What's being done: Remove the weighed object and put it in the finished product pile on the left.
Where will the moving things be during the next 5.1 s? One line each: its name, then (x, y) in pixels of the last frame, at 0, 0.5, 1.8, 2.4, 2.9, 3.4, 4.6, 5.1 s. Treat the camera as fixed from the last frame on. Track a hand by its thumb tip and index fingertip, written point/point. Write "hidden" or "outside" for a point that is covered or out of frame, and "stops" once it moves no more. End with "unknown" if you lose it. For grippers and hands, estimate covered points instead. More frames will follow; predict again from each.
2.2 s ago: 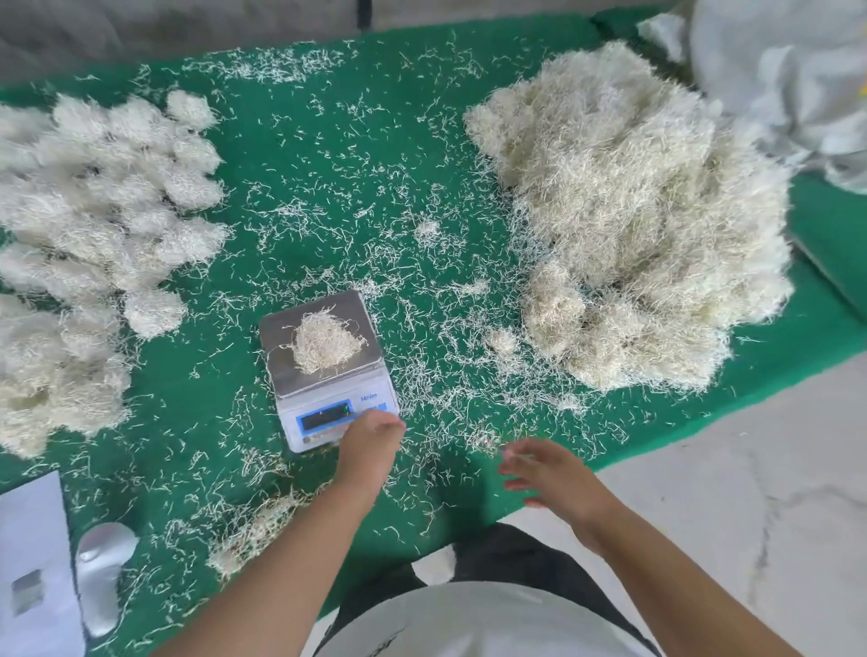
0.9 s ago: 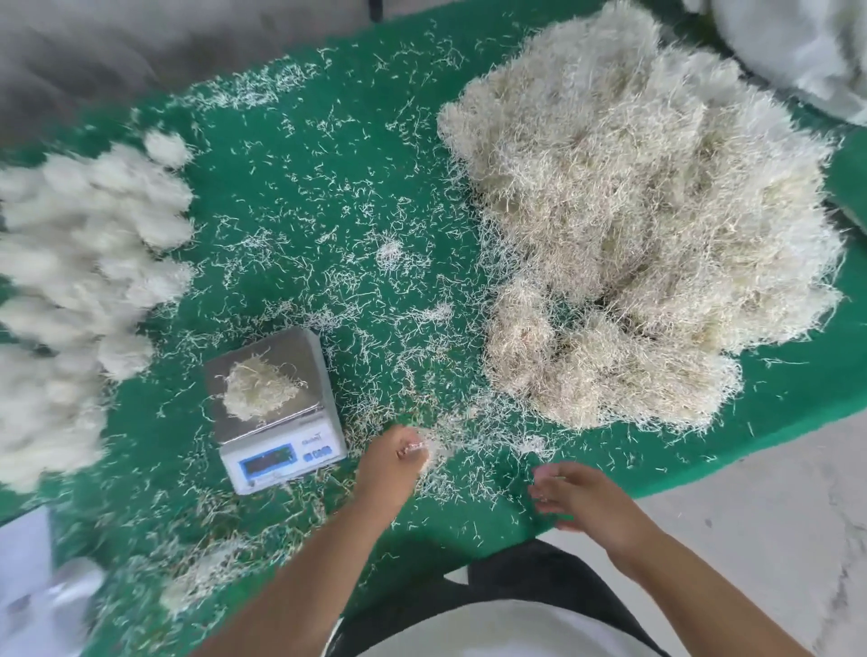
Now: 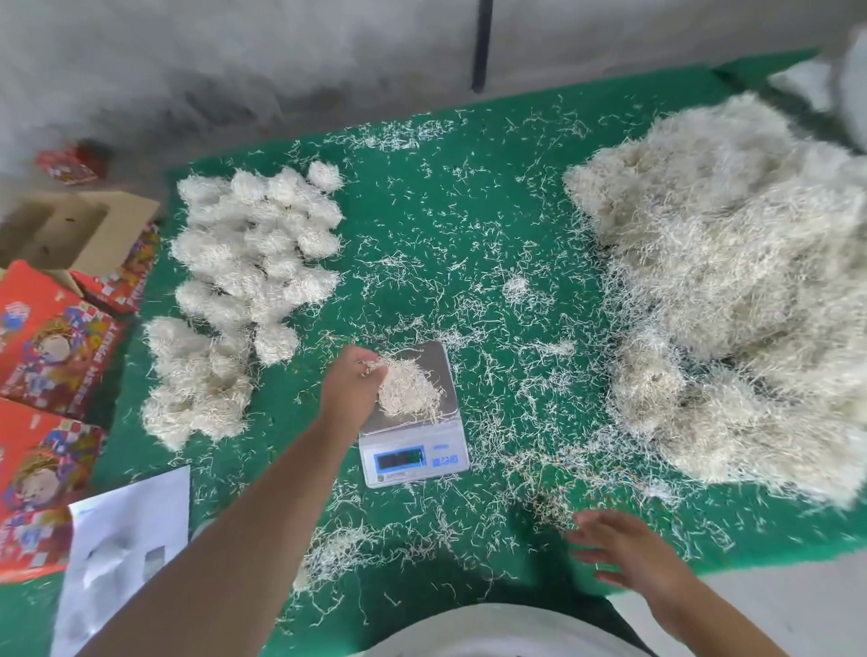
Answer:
ball of white fibers: (408, 389) (408, 389) (408, 389) (432, 388) (437, 417) (461, 437) (415, 379) (399, 377)
small tuft of white fibers: (374, 367) (368, 373) (367, 395) hidden hidden hidden hidden hidden
left hand: (383, 367)/(378, 357) (369, 376)/(365, 366) (357, 352)/(348, 350) (440, 389)/(419, 363) (441, 383)/(406, 372) (479, 418)/(445, 384) (416, 351)/(384, 351) (298, 429)/(307, 435)
right hand: (579, 527)/(575, 525) (542, 504)/(538, 503) (542, 527)/(541, 525) (577, 553)/(572, 551) (474, 422)/(485, 385) (546, 373)/(552, 393) (650, 536)/(645, 529) (524, 485)/(517, 478)

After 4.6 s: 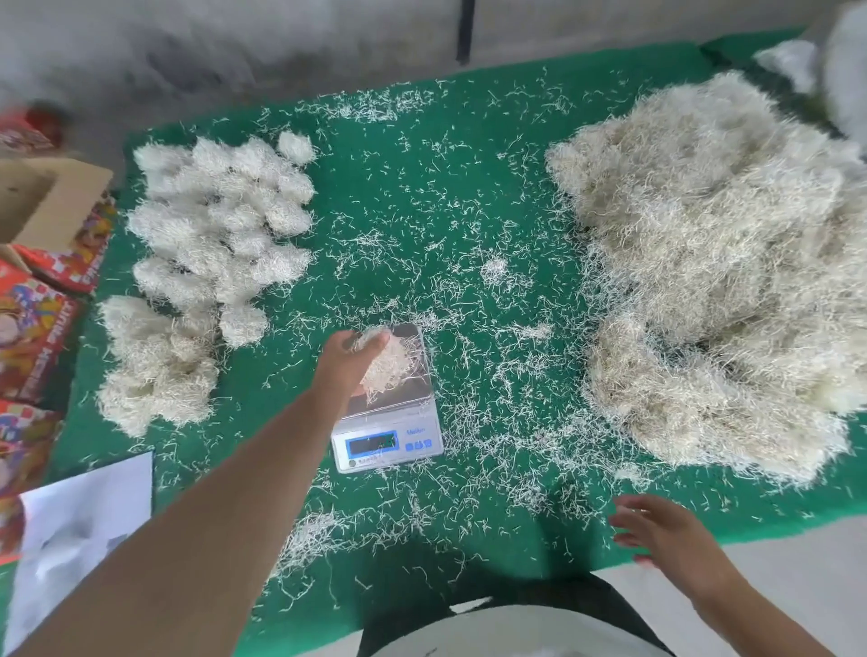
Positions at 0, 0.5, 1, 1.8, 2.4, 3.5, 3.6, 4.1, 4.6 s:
ball of white fibers: (387, 363) (369, 361) stops
loose wisp of white fibers: (309, 539) (309, 539) (309, 539) (374, 513) (498, 467) (561, 451) (550, 448) (536, 455) (536, 455)
left hand: (387, 334)/(356, 334) (263, 414)/(274, 420) (267, 425)/(277, 427) (359, 509)/(343, 509) (297, 461)/(294, 472) (330, 345)/(319, 342) (350, 333)/(334, 319) (297, 396)/(299, 396) (279, 488)/(280, 498)
right hand: (618, 519)/(613, 513) (495, 470)/(488, 463) (470, 476)/(462, 470) (410, 492)/(415, 473) (520, 462)/(521, 475) (550, 454)/(564, 452) (531, 462)/(566, 435) (523, 471)/(553, 435) (511, 478)/(514, 463)

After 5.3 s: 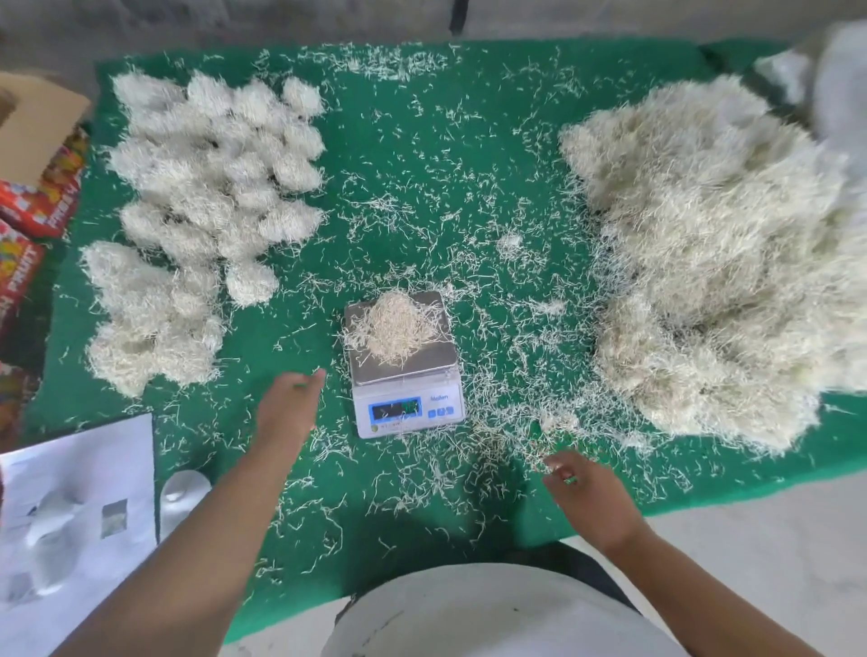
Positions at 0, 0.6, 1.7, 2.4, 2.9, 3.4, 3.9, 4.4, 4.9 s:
loose wisp of white fibers: (555, 420) (555, 420) (408, 437) (535, 454) (538, 452) (521, 461) (543, 442) stops
left hand: (320, 369)/(319, 390) (498, 446)/(497, 404) (443, 434)/(419, 444) (401, 306)/(403, 310) (322, 371)/(324, 394) (333, 434)/(337, 445) (476, 479)/(469, 449) (484, 487)/(501, 467) (435, 411)/(447, 385)
right hand: (550, 475)/(544, 462) (575, 526)/(568, 513) (391, 458)/(394, 464) (527, 462)/(531, 427) (533, 462)/(534, 434) (514, 474)/(509, 452) (539, 497)/(532, 479) (487, 497)/(483, 430) (488, 414)/(487, 435)

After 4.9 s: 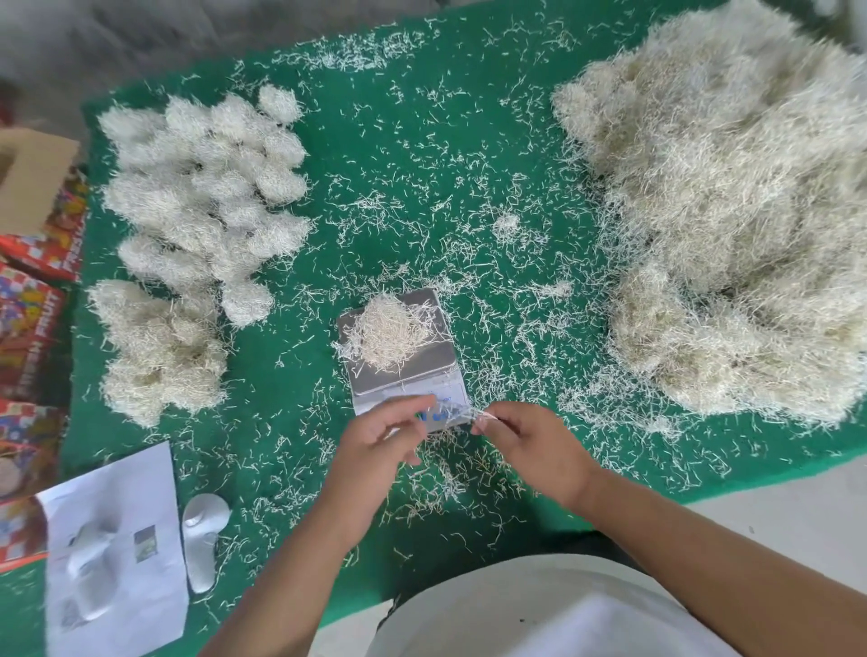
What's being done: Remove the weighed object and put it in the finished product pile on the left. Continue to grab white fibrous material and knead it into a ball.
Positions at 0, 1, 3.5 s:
ball of white fibers: (387, 333) (387, 333) (366, 387)
left hand: (420, 425)/(430, 396) (318, 417)/(324, 413) unknown
right hand: (483, 420)/(482, 442) (515, 413)/(510, 405) (275, 481)/(285, 328)

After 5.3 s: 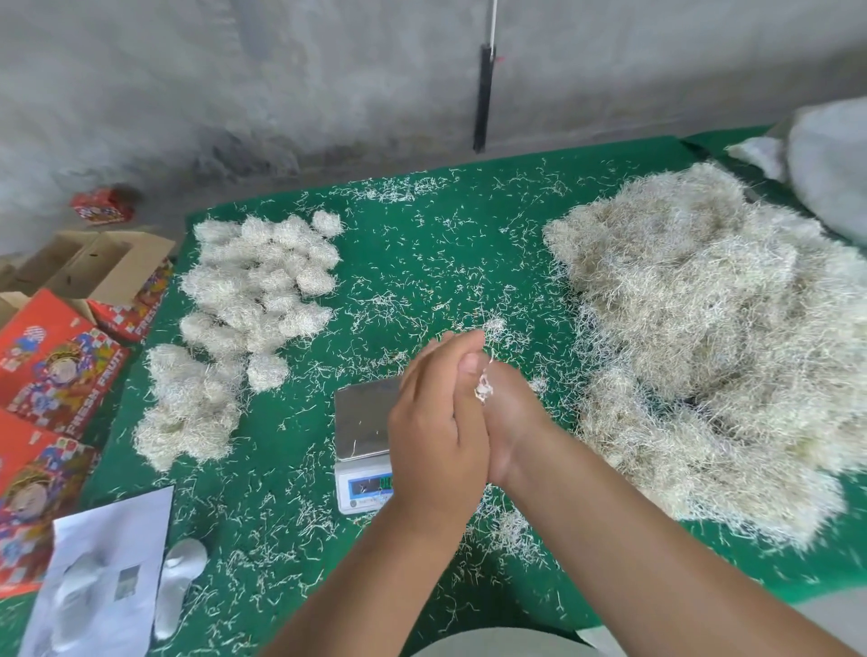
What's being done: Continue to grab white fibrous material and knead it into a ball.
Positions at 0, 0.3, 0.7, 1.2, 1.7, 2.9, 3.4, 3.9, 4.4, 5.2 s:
ball of white fibers: (480, 390) (464, 436) (416, 406) (391, 386) (368, 367) (465, 351) (439, 341) (413, 331) hidden hidden
left hand: (462, 356)/(475, 335) (486, 400)/(488, 380) (395, 400)/(416, 352) (418, 379)/(428, 400) (365, 337)/(363, 336) (410, 324)/(441, 322) (480, 370)/(472, 332) (386, 304)/(409, 278) (400, 288)/(430, 297) (442, 340)/(439, 313)

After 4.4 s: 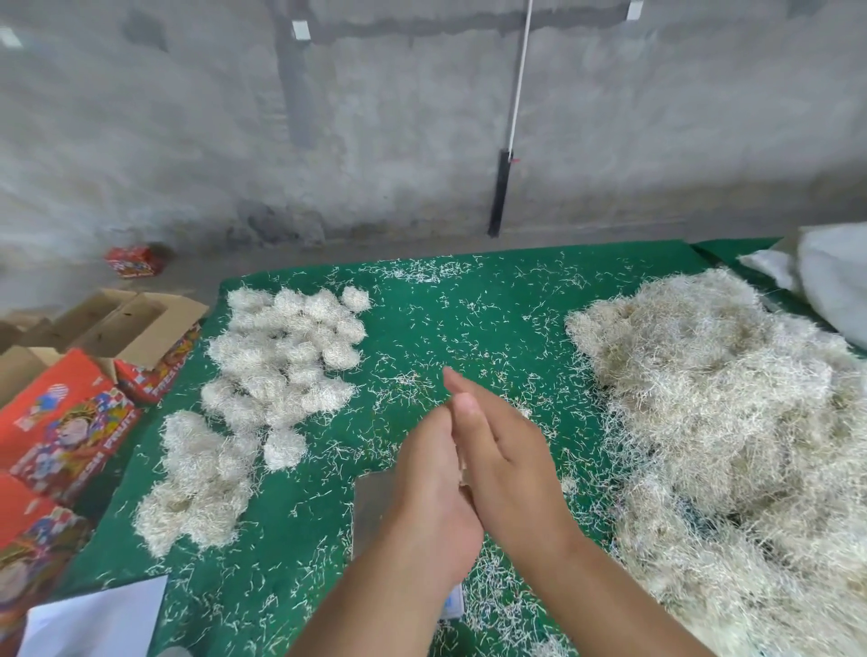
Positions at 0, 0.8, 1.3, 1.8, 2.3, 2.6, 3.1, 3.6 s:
ball of white fibers: hidden hidden (471, 441) (498, 478) (522, 511) (501, 570) (430, 589) (292, 576)
left hand: (468, 401)/(501, 414) (514, 463)/(502, 426) (447, 395)/(468, 430) (480, 465)/(510, 475) (522, 523)/(504, 464) (522, 604)/(486, 519) (447, 601)/(436, 557) (316, 581)/(297, 559)
right hand: (459, 399)/(436, 378) (463, 447)/(424, 462) (494, 406)/(442, 433) (472, 456)/(450, 445) (515, 477)/(496, 493) (529, 509)/(515, 548) (441, 565)/(433, 578) (318, 558)/(316, 559)

